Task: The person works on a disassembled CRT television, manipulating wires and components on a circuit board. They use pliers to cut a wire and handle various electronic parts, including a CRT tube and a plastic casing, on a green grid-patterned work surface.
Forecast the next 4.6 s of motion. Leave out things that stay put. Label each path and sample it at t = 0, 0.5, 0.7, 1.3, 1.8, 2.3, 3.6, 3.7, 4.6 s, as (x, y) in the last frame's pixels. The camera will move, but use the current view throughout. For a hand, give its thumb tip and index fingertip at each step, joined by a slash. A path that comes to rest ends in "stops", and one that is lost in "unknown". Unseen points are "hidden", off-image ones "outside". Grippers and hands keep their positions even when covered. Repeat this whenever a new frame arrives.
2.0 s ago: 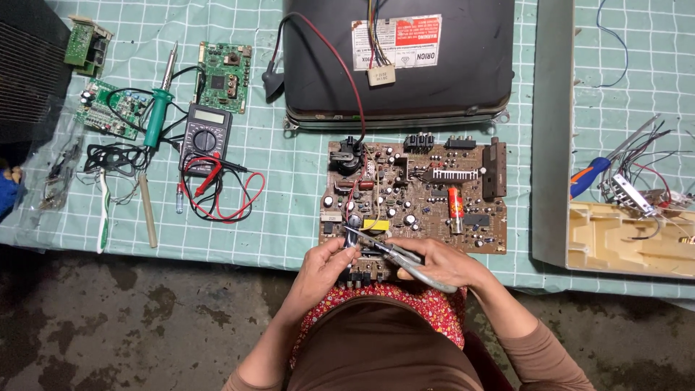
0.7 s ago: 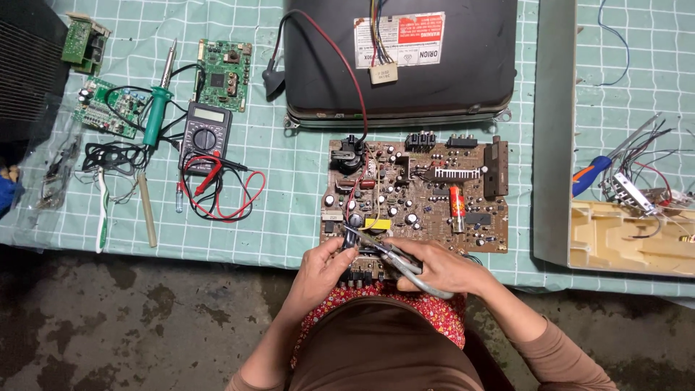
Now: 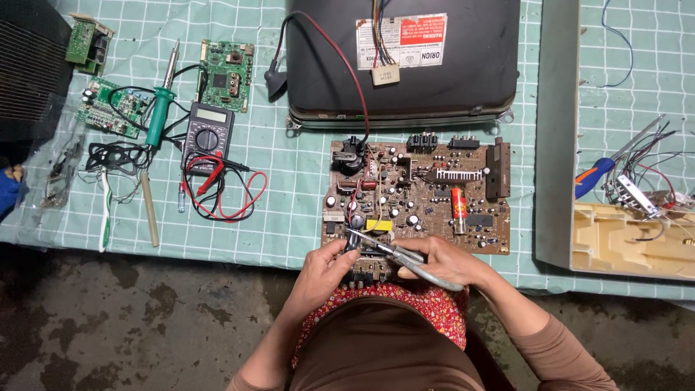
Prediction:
gray-handled scissors: (404, 257) (405, 281) (405, 274) (401, 266) (395, 261) (409, 268) (407, 364) (408, 362) (423, 329)
roll of black electrical tape: (351, 243) (336, 258) (339, 258) (342, 259) (345, 261) (344, 268) (332, 344) (331, 342) (218, 251)
left hand: (350, 254)/(358, 254) (336, 247)/(349, 250) (338, 248)/(350, 251) (342, 249)/(352, 252) (343, 251)/(353, 254) (344, 258)/(356, 252) (326, 327)/(338, 321) (326, 327)/(335, 321) (208, 248)/(207, 234)
right hand: (401, 274)/(387, 245) (428, 304)/(386, 274) (417, 300)/(384, 268) (405, 285)/(381, 261) (393, 274)/(375, 255) (403, 281)/(390, 249) (398, 366)/(398, 327) (398, 365)/(397, 329) (415, 337)/(419, 301)

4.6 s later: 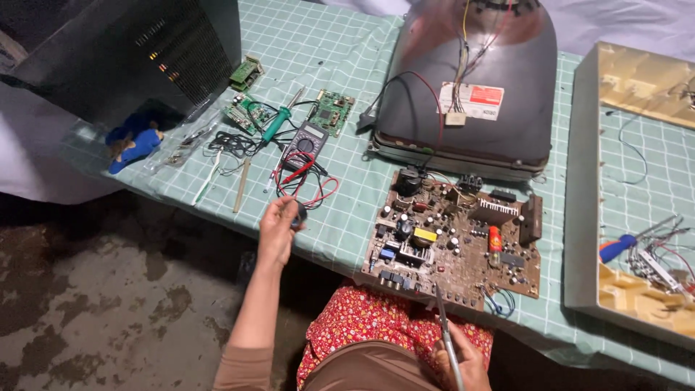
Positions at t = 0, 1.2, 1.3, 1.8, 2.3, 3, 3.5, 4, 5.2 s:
gray-handled scissors: (447, 337) (619, 302) (632, 305) (612, 243) (617, 235) stops
roll of black electrical tape: (298, 215) (366, 246) (375, 252) (391, 264) (421, 262) (424, 265) (424, 266) (422, 266) (357, 229)
left hand: (294, 207)/(293, 201) (370, 239)/(381, 231) (381, 244)/(392, 235) (401, 257)/(412, 246) (427, 247)/(443, 242) (421, 257)/(443, 241) (425, 255)/(444, 245) (420, 254)/(440, 242) (348, 230)/(360, 209)
right hand: (436, 353)/(443, 319) (605, 318)/(638, 302) (620, 318)/(652, 305) (611, 246)/(631, 250) (549, 232)/(546, 228) (438, 259)/(445, 259) (439, 267)/(442, 270) (437, 267)/(440, 260) (475, 273)/(473, 267)

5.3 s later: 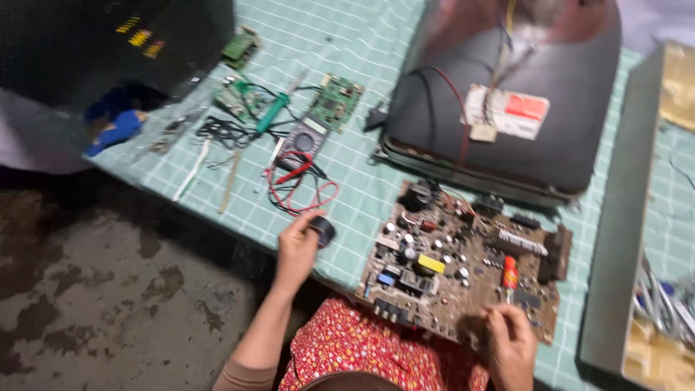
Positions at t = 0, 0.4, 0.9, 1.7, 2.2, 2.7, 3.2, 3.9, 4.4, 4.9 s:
roll of black electrical tape: (320, 230) (257, 183) (250, 169) (242, 170) stops
red-orange lighter: (509, 278) (509, 278) (509, 278) (509, 278) (509, 278) (509, 278) (509, 278) (503, 279) (517, 309) (553, 312)
left hand: (314, 237)/(324, 214) (250, 182)/(249, 176) (256, 165)/(239, 154) (474, 221)/(483, 212) (450, 217)/(445, 225) (427, 240)/(433, 211) (401, 230)/(399, 207) (405, 262)/(408, 246) (354, 208)/(353, 189) (352, 223)/(351, 210)
right hand: (494, 318)/(492, 312) (490, 327)/(489, 322) (471, 330)/(470, 325) (455, 317)/(455, 316) (458, 317)/(458, 316) (458, 322)/(458, 320) (515, 308)/(520, 303) (496, 289)/(518, 274) (511, 321)/(522, 306) (541, 314)/(563, 307)

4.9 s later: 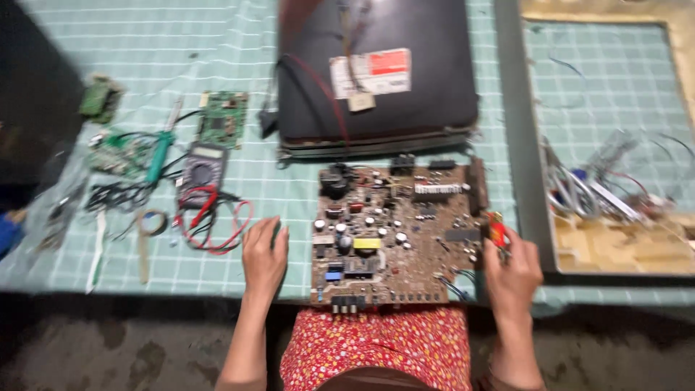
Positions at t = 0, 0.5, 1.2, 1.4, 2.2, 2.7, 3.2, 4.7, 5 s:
red-orange lighter: (498, 236) (500, 215) stops
large brown circuit board: (397, 234) (397, 234) (403, 228) (404, 228) (399, 234) (401, 236) (362, 266) (355, 255) (355, 256)
left hand: (284, 231)/(278, 219) (318, 253)/(310, 237) (317, 241)/(310, 233) (318, 241)/(314, 236) (321, 234)/(314, 231) (325, 239)/(315, 233) (280, 275)/(273, 263) (387, 281)/(393, 279) (390, 279)/(391, 283)
right hand: (489, 243)/(504, 229) (488, 244)/(504, 230) (492, 250)/(500, 235) (491, 248)/(502, 235) (485, 238)/(496, 244) (498, 235)/(495, 248) (459, 266)/(459, 272) (437, 258)/(449, 276) (435, 260)/(450, 277)

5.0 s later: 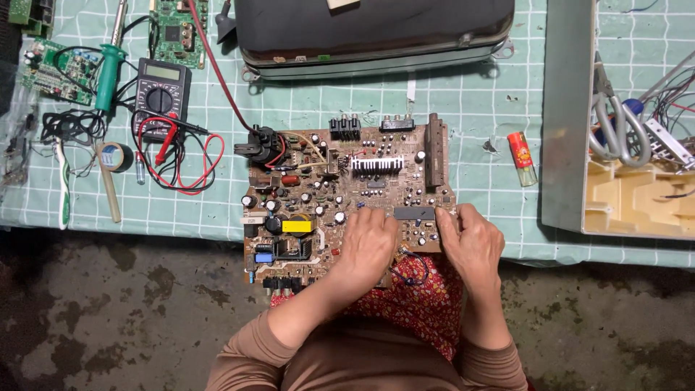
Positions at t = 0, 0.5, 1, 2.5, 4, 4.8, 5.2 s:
large brown circuit board: (347, 203) (347, 204) (349, 200) (355, 202) (369, 203) (359, 201) (357, 199)
left hand: (387, 228)/(388, 231) (337, 241)/(335, 244) (229, 249)/(229, 240) (257, 260)/(250, 239) (266, 183)/(263, 159) (297, 171)/(301, 172) (304, 176)/(310, 172)
right hand: (442, 209)/(456, 227) (440, 211)/(457, 223) (442, 208)/(458, 227) (455, 213)/(468, 228) (456, 214)/(469, 225) (451, 209)/(463, 224) (449, 206)/(462, 220)

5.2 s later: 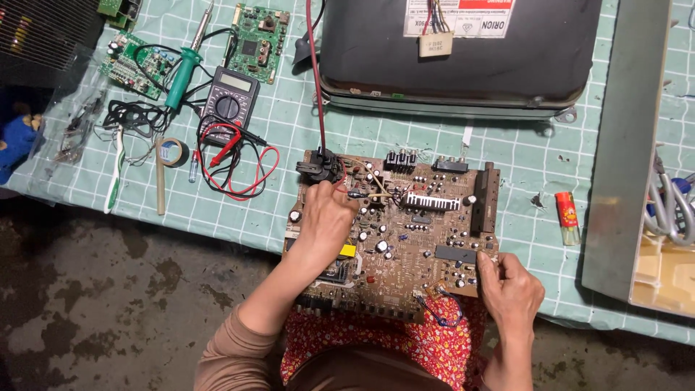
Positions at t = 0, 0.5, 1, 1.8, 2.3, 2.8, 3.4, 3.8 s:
black multimeter with test leads: (228, 108) (228, 108) (228, 108) (227, 113) (231, 107) (233, 110) (215, 15) (238, 23)
left hand: (345, 208)/(351, 205) (340, 203)/(340, 213) (347, 204)/(347, 210) (260, 130)/(185, 106) (252, 129)/(200, 102) (233, 126)/(211, 114) (200, 11)/(192, 10) (233, 26)/(219, 29)

